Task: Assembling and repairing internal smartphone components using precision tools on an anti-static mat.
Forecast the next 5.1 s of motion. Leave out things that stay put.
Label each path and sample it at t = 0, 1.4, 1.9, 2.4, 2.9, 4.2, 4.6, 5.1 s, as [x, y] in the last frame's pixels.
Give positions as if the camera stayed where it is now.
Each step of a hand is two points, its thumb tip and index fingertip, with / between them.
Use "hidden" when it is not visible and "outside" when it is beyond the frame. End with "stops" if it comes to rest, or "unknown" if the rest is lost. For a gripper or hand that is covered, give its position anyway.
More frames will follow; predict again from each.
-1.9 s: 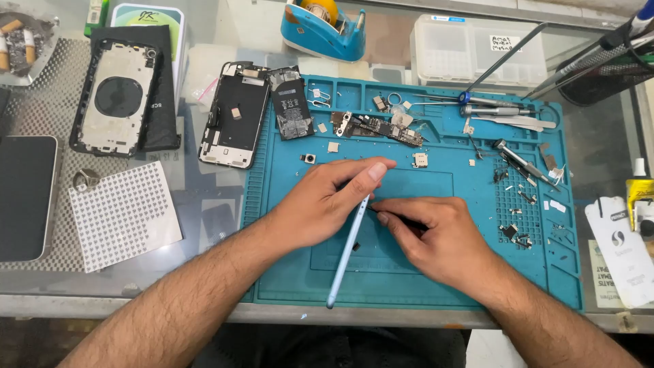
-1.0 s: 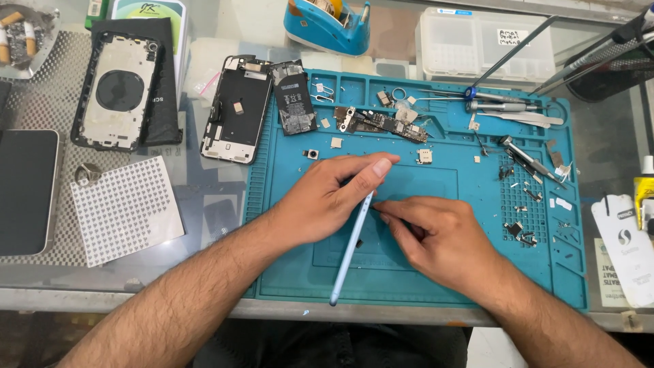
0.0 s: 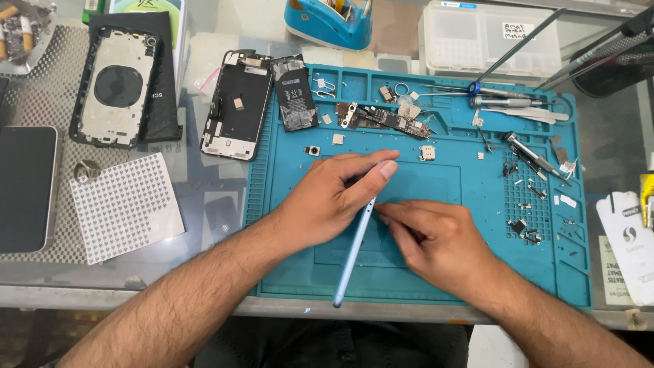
light blue phone housing: [356, 245] [355, 245] [354, 246] [338, 229] [338, 230] [340, 236] stops
black tweezers: [414, 229] [409, 223] [410, 226] [430, 202] [429, 205] [432, 211] [432, 213] [428, 209]
left hand: [391, 166]/[400, 152] [388, 165]/[405, 170] [387, 167]/[398, 170] [359, 155]/[377, 175] [383, 173]/[395, 174] [387, 175]/[398, 189] stops
right hand: [386, 219]/[375, 208] [392, 214]/[377, 205] [395, 215]/[376, 209] [414, 196]/[400, 186] [409, 195]/[396, 188] [405, 200]/[394, 193] [406, 200]/[392, 194] [409, 203]/[397, 202]

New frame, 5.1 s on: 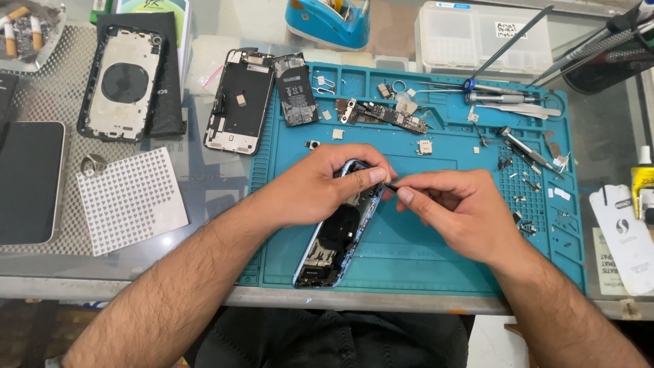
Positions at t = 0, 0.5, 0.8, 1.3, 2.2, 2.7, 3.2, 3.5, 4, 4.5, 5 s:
light blue phone housing: [339, 225] [340, 225] [339, 225] [340, 226] [340, 228] [339, 227] [340, 226] [339, 226] [340, 229] [342, 232] [360, 243]
left hand: [389, 166]/[400, 178] [389, 169]/[398, 179] [390, 168]/[399, 180] [389, 168]/[398, 180] [388, 171]/[399, 183] [385, 170]/[393, 186] [386, 169]/[395, 185] [387, 168]/[395, 184] [387, 166]/[395, 182] [363, 154]/[391, 169] [392, 158]/[404, 163]
right hand: [406, 194]/[395, 193] [405, 196]/[394, 195] [403, 196]/[391, 192] [403, 196]/[390, 192] [402, 200]/[389, 194] [401, 200]/[389, 196] [403, 200]/[389, 193] [403, 201]/[389, 195] [404, 199]/[390, 191] [403, 199]/[392, 193] [393, 200]/[383, 198]

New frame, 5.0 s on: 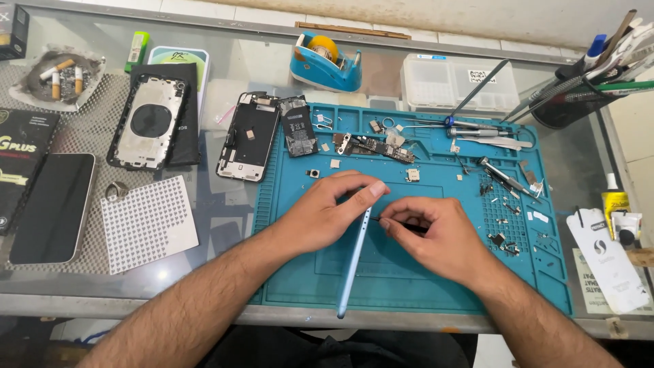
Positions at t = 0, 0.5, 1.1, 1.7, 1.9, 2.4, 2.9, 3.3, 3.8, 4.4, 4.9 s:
light blue phone housing: [356, 258] [353, 262] [350, 262] [349, 263] [349, 264] [349, 265] [350, 264] [350, 262] [338, 252] [335, 252] [334, 248]
left hand: [381, 182]/[392, 187] [382, 186]/[399, 180] [383, 192]/[399, 188] [383, 195]/[400, 187] [385, 194]/[402, 186] [382, 198]/[401, 190] [382, 198]/[400, 188] [383, 194]/[402, 185] [361, 183]/[374, 196] [373, 206]/[380, 208] [369, 201]/[377, 203]
right hand: [385, 221]/[376, 219] [378, 226]/[373, 224] [382, 226]/[376, 225] [383, 230]/[377, 229] [382, 230]/[378, 229] [383, 228]/[377, 231] [382, 231]/[376, 230] [380, 231]/[376, 230] [397, 218]/[390, 216] [391, 217]/[386, 215] [394, 214]/[386, 208]

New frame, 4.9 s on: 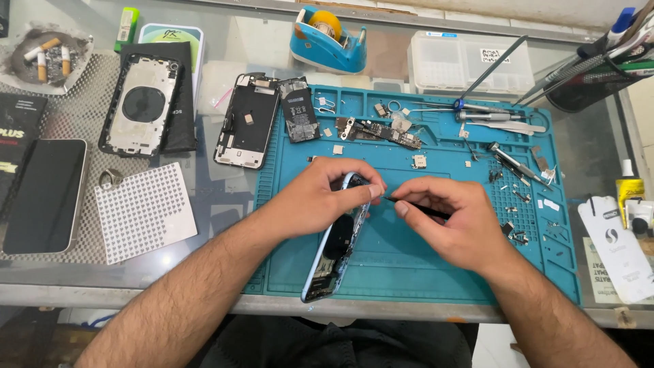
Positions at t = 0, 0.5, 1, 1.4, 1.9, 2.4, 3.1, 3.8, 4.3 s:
light blue phone housing: [337, 238] [340, 233] [340, 236] [339, 237] [338, 238] [339, 240] [352, 245] [358, 246] [357, 246]
black tweezers: [421, 209] [421, 207] [423, 206] [423, 207] [425, 207] [426, 208] [408, 213] stops
left hand: [374, 190]/[383, 191] [377, 177]/[386, 179] [382, 184]/[388, 188] [383, 187]/[389, 189] [384, 190]/[391, 192] [384, 188]/[391, 190] [367, 171]/[391, 177] [377, 169]/[401, 169] [377, 169]/[402, 169]
right hand: [400, 203]/[392, 197] [401, 200]/[392, 193] [402, 199]/[395, 192] [402, 201]/[394, 194] [404, 202]/[395, 195] [404, 203]/[396, 195] [389, 209]/[381, 206] [387, 214]/[377, 209] [385, 214]/[376, 209]

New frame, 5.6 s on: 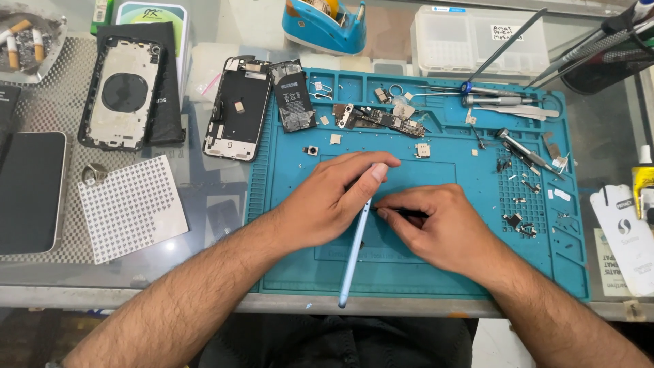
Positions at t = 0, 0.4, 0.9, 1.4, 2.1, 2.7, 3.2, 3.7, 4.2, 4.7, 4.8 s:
black tweezers: [405, 213] [403, 217] [401, 222] [401, 226] [403, 234] [393, 233] [387, 234] [387, 233] hidden hidden hidden
left hand: [379, 165]/[401, 158] [380, 166]/[400, 158] [374, 165]/[393, 169] [373, 167]/[395, 176] [376, 168]/[394, 177] [377, 169]/[391, 181] [372, 167]/[392, 180] [376, 178]/[385, 185] [376, 179]/[384, 186] [376, 185]/[380, 191] [377, 186]/[380, 191]
right hand: [386, 212]/[371, 206] [387, 214]/[373, 206] [383, 217]/[371, 210] [382, 218]/[371, 213] [383, 222]/[372, 214] [385, 222]/[375, 216] stops

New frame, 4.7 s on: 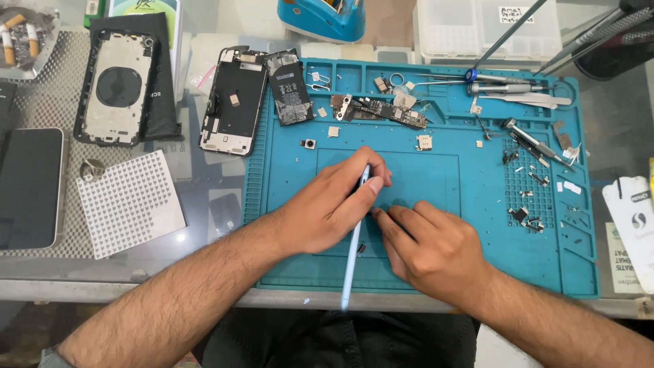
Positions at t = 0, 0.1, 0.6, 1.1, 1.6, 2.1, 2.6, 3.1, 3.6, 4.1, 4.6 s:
light blue phone housing: [355, 239] [354, 240] [355, 240] [356, 240] [358, 238] [363, 214] [386, 216] [396, 223] [398, 226] [402, 229] [394, 222]
black tweezers: hidden hidden hidden hidden hidden [427, 205] [458, 199] [461, 209] [460, 212] [458, 213] [456, 207]
left hand: [376, 178]/[381, 185] [377, 180]/[381, 185] [377, 179]/[382, 186] [379, 175]/[388, 179] [382, 184]/[387, 173] [351, 159]/[348, 195] [383, 205]/[407, 148] [399, 248]/[419, 156] [400, 258]/[417, 158] [405, 269]/[422, 163] [400, 251]/[411, 156]
right hand: [386, 222]/[379, 212] [387, 221]/[380, 213] [390, 218]/[378, 210] [389, 217]/[378, 212] [392, 214]/[384, 207] [396, 199]/[391, 188] [416, 189]/[407, 179] [418, 193]/[413, 192] [416, 193]/[408, 192] [419, 194]/[408, 199] [418, 196]/[401, 189]

